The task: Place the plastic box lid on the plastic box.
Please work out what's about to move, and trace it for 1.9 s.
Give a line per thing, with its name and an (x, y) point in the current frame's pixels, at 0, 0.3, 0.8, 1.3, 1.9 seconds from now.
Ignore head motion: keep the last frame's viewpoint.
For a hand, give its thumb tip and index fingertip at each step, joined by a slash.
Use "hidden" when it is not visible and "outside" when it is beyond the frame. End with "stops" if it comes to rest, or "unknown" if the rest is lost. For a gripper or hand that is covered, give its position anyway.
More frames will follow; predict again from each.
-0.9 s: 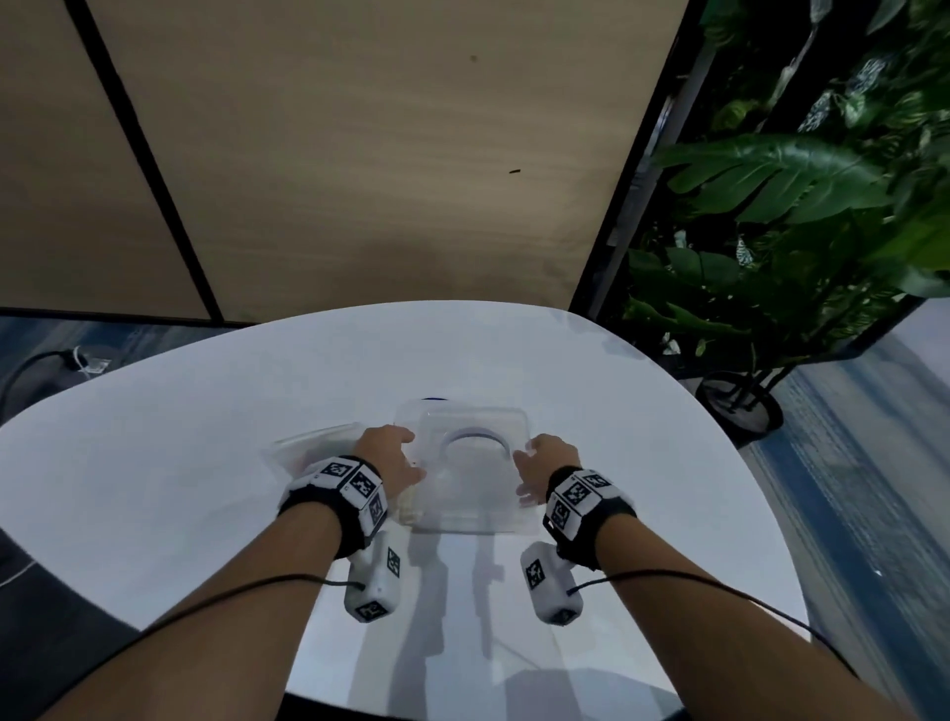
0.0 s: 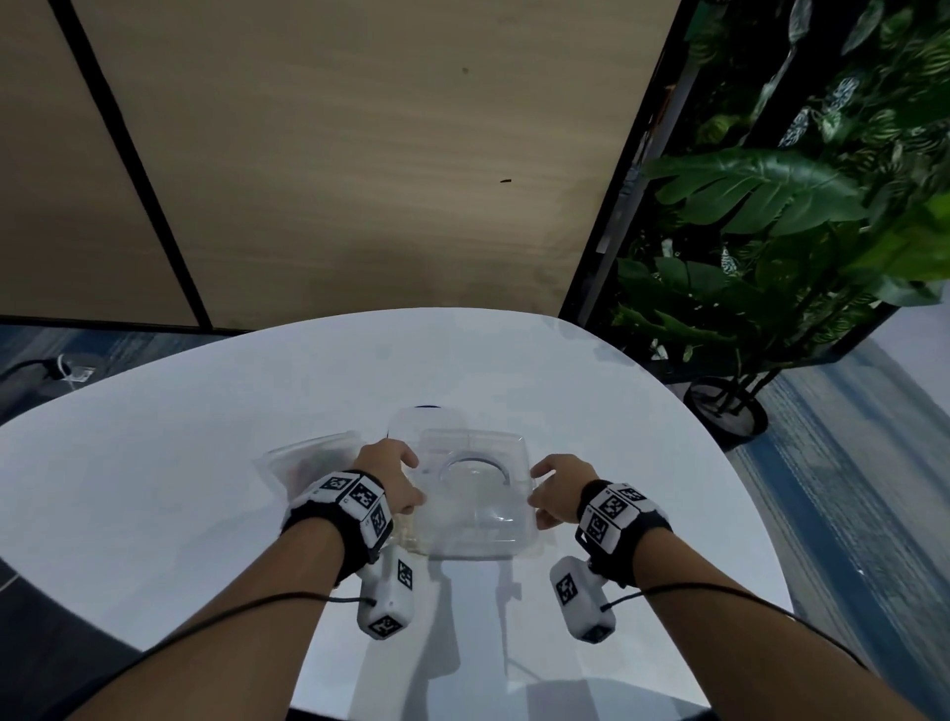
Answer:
left hand: (422, 500)/(415, 469) (419, 496)/(408, 476) (431, 505)/(418, 472) (433, 501)/(426, 487) (440, 483)/(412, 477)
right hand: (531, 502)/(528, 481) (536, 506)/(526, 483) (528, 510)/(535, 502) (530, 499)/(544, 499) (543, 467)/(551, 464)

